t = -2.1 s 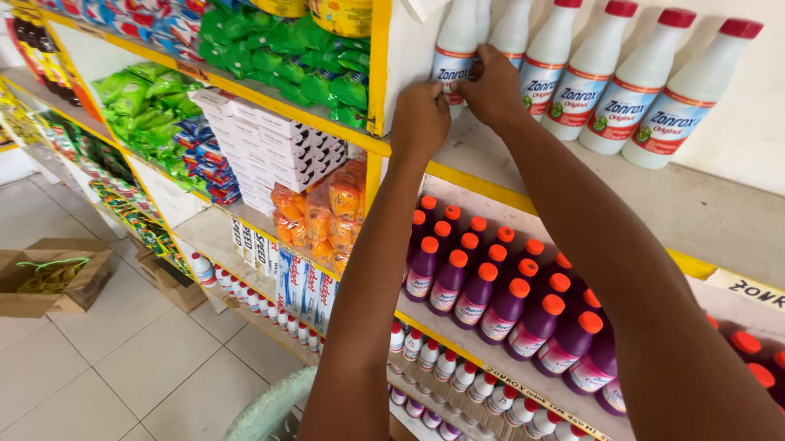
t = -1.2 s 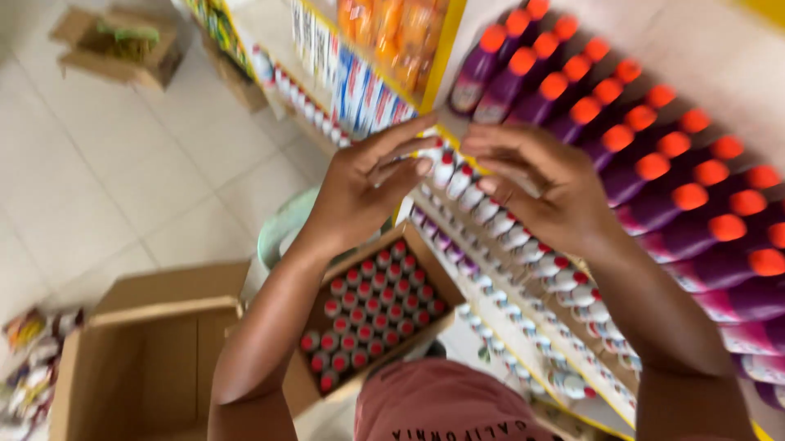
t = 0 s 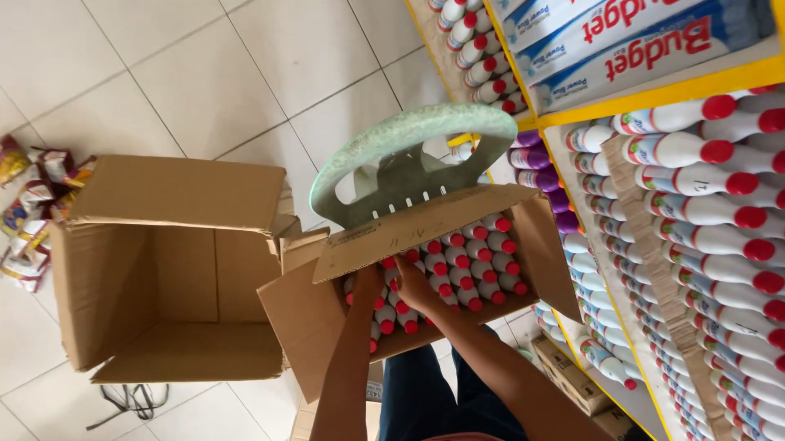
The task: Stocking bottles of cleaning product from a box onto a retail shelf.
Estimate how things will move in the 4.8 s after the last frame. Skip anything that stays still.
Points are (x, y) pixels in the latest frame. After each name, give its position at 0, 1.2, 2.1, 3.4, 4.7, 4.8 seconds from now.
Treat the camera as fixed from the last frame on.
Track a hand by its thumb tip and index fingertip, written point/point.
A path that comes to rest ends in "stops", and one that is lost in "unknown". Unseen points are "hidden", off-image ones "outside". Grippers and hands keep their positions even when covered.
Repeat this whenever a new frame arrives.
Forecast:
white Zonrox bottle with red cap: hidden (415, 294) (545, 374) hidden hidden hidden
left hand: (385, 273)/(377, 245) (419, 318)/(413, 286) (519, 383)/(518, 343) unknown
right hand: (398, 276)/(393, 246) (430, 292)/(433, 264) (562, 421)/(565, 335) unknown

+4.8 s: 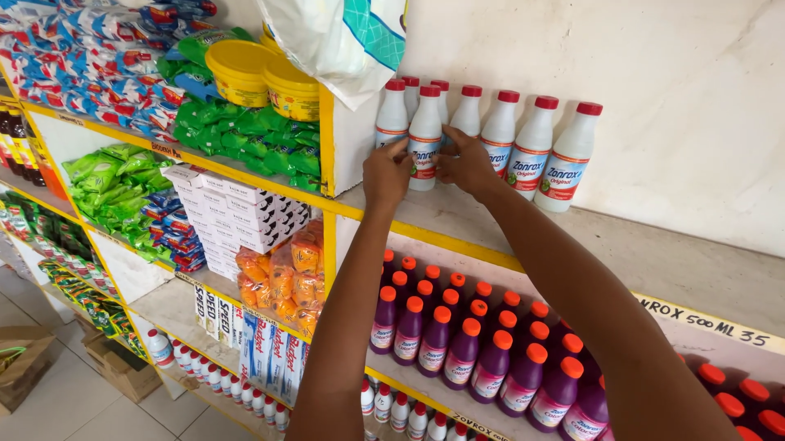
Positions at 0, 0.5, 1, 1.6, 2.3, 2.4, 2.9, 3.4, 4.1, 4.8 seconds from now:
left hand: (415, 157)/(407, 135) (413, 160)/(408, 147) (412, 163)/(409, 148) (411, 158)/(410, 146) (290, 401)/(277, 360) outside outside outside outside outside
right hand: (433, 161)/(437, 128) (435, 162)/(440, 126) (438, 166)/(447, 127) (445, 172)/(444, 127) (360, 388)/(333, 352) outside/(309, 433) outside outside outside outside

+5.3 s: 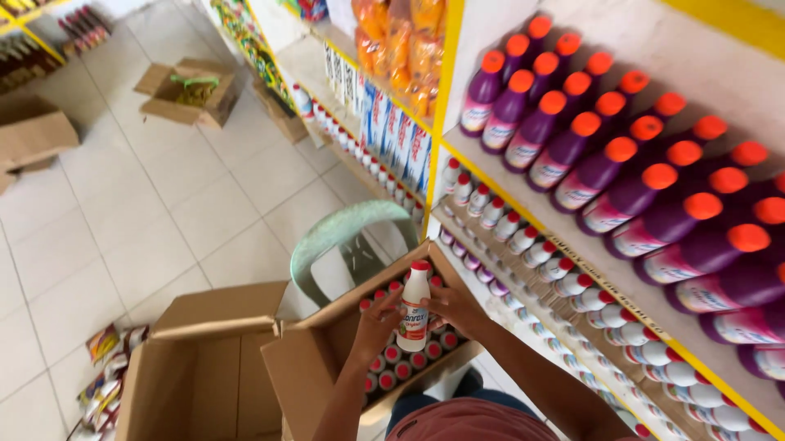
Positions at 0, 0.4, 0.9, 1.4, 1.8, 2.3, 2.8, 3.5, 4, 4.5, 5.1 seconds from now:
white Zonrox bottle with red cap: (415, 307) (482, 282) (667, 228) outside outside outside outside outside outside hidden hidden
left hand: (405, 312)/(400, 289) (458, 278)/(453, 245) (577, 215)/(587, 154) outside outside outside outside outside outside (539, 75)/(532, 37) (364, 349)/(352, 336)
right hand: (423, 300)/(413, 294) (480, 281)/(471, 245) (629, 226)/(628, 147) outside outside outside outside outside outside (672, 60)/(604, 60) (382, 342)/(376, 326)

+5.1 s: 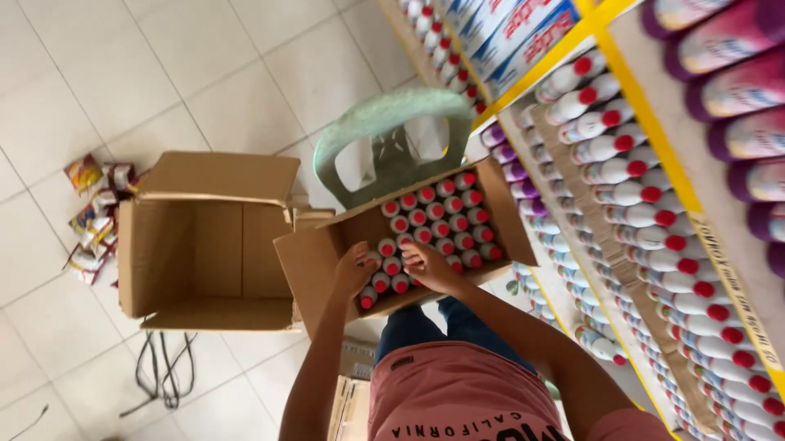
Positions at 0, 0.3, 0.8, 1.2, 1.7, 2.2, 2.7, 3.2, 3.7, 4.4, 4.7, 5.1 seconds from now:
white Zonrox bottle with red cap: hidden (375, 258) (378, 260) (377, 259) (376, 256) (423, 251) (598, 249) hidden hidden hidden hidden hidden
left hand: (380, 265)/(368, 245) (381, 277)/(367, 253) (382, 267)/(373, 252) (379, 265)/(374, 245) (375, 250)/(371, 237) (416, 232)/(409, 224) (567, 279)/(582, 226) unknown
right hand: (406, 268)/(402, 246) (387, 273)/(382, 253) (387, 270)/(380, 264) (380, 260)/(374, 243) (380, 255)/(372, 236) (421, 270)/(428, 224) (608, 293)/(614, 220) unknown

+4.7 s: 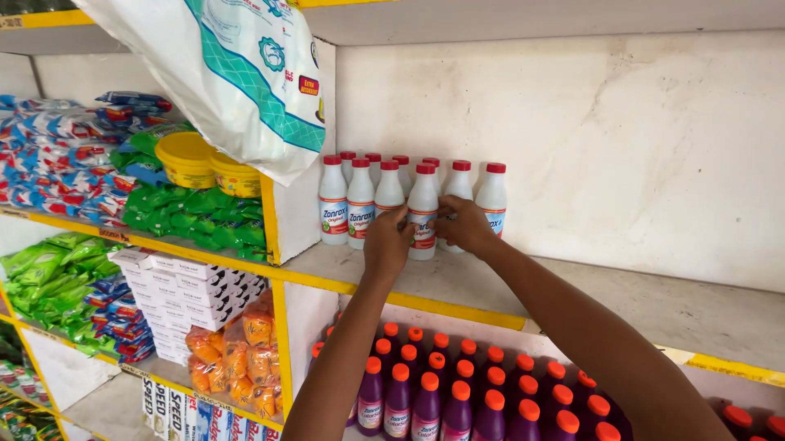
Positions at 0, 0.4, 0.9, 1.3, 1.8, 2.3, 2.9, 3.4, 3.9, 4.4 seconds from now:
left hand: (416, 226)/(406, 203) (418, 225)/(408, 213) (419, 232)/(408, 226) (412, 234)/(403, 230) (356, 283)/(347, 271) outside outside outside outside outside
right hand: (431, 225)/(433, 205) (431, 222)/(436, 203) (430, 237)/(436, 214) (426, 239)/(430, 218) (425, 254)/(418, 235) outside outside outside outside outside

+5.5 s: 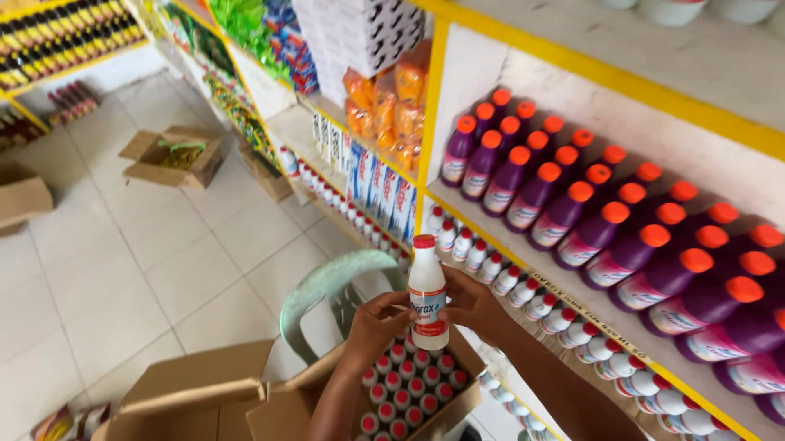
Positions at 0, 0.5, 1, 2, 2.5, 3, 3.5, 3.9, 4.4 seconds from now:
white Zonrox bottle with red cap: (427, 294) (561, 247) outside outside outside outside outside outside hidden
left hand: (416, 312)/(415, 296) (537, 272)/(525, 242) outside outside outside outside outside (628, 84)/(633, 35) (377, 329)/(373, 307)
right hand: (441, 316)/(434, 265) (574, 288)/(575, 214) outside outside outside outside outside outside (435, 332)/(424, 304)

